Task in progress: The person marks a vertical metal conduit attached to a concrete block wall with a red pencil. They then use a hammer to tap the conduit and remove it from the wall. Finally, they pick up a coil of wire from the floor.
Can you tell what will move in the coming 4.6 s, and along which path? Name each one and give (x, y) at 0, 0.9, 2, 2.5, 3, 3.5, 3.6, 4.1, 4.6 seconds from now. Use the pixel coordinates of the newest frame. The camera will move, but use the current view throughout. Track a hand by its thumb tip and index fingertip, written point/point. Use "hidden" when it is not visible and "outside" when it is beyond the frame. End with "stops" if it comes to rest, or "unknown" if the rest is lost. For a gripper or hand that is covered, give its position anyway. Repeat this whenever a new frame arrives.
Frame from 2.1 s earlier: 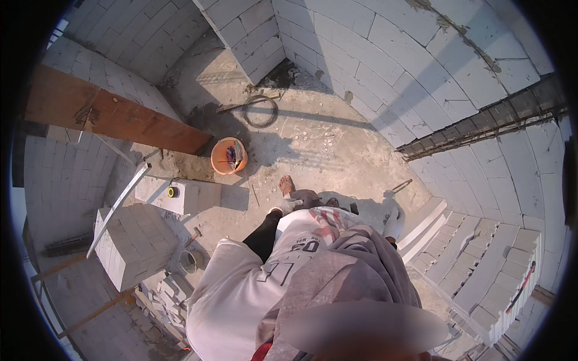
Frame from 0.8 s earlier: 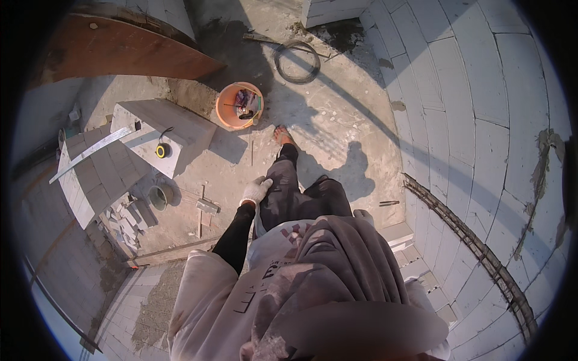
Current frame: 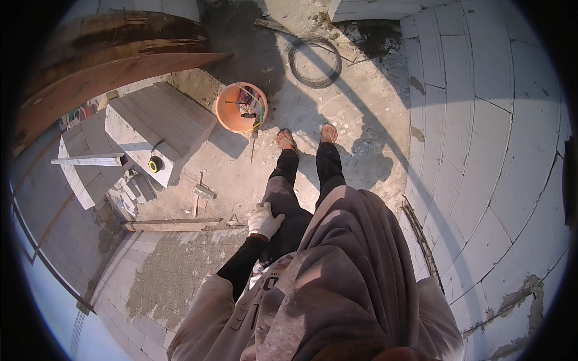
thin piece of tie wire: hidden hidden (360, 115) (356, 139) (352, 112) (337, 81) (334, 79) stops
left hand: (283, 215)/(270, 206) (271, 186)/(271, 179) (318, 97)/(316, 91) (322, 98)/(320, 90) (329, 101)/(325, 98) (338, 78)/(341, 80) (335, 75)/(338, 77) (329, 68)/(332, 69) (330, 67)/(331, 68)
right hand: (348, 202)/(352, 196) (345, 149)/(348, 152) (364, 121)/(367, 121) (346, 143)/(351, 145) (353, 114)/(352, 114) (335, 83)/(333, 83) (334, 81)/(334, 80) (335, 83)/(332, 82) (333, 87)/(331, 85)

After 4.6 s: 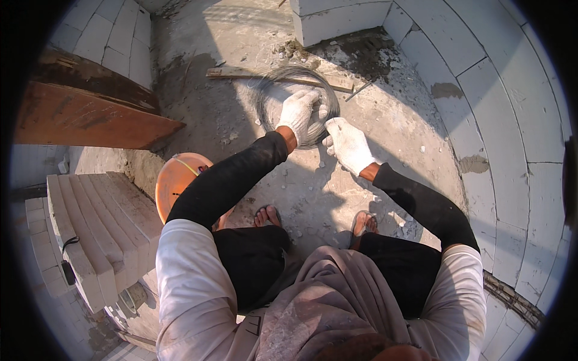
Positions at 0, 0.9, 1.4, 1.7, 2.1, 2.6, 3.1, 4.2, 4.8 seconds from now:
thin piece of tie wire: (325, 117) (307, 117) (266, 131) (277, 133) (325, 108) (338, 119) (327, 128) (334, 133) (318, 163)
left hand: (317, 94)/(319, 95) (294, 81)/(295, 81) (200, 75)/(203, 79) (214, 61)/(216, 61) (330, 119)/(332, 119) (326, 119)/(326, 119) (318, 131)/(322, 123) (316, 148)/(323, 139) (294, 134)/(301, 128)
right hand: (331, 126)/(327, 127) (319, 122)/(312, 125) (322, 167)/(317, 161) (322, 174)/(317, 168) (335, 119)/(326, 103) (348, 126)/(350, 125) (343, 132)/(337, 129) (351, 138)/(347, 140) (350, 175)/(345, 170)

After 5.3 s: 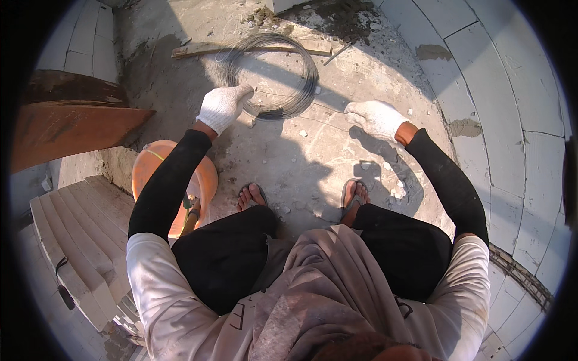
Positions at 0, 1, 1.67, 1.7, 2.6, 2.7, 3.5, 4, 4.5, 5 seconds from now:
thin piece of tie wire: (303, 100) (391, 91) (392, 85) stops
thin piece of tie wire: hidden hidden (342, 149) (343, 149) (325, 141) (328, 153) (290, 116) (310, 78) (315, 82) (314, 83)
left hand: (249, 98)/(254, 92) (295, 99)/(294, 94) (316, 147)/(306, 153) (316, 147)/(306, 153) (248, 65)/(246, 63) (254, 60)/(252, 56) (279, 68)/(279, 66) (299, 78)/(301, 80) (312, 86)/(317, 86) (308, 84)/(313, 85)
right hand: (346, 120)/(340, 113) (397, 112)/(405, 110) (390, 81)/(388, 88) (393, 83)/(390, 88) (409, 70)/(397, 79) (375, 74)/(366, 89) (296, 139)/(303, 131) (317, 81)/(314, 76) (324, 76)/(323, 57) (321, 77)/(318, 64)

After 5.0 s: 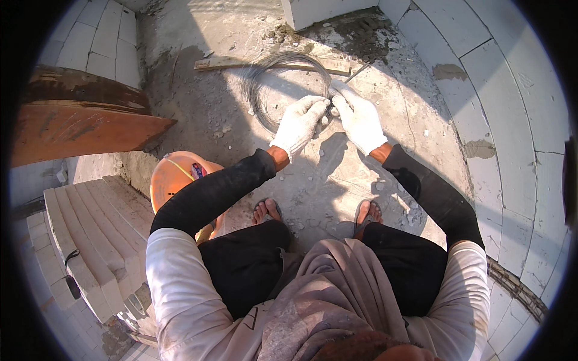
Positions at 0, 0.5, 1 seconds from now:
thin piece of tie wire: (331, 105) (335, 103) (351, 99)
left hand: (325, 105)/(330, 106) (332, 100)/(340, 106) (341, 101)/(344, 106)
right hand: (337, 99)/(335, 86) (341, 96)/(335, 91) (351, 105)/(340, 91)

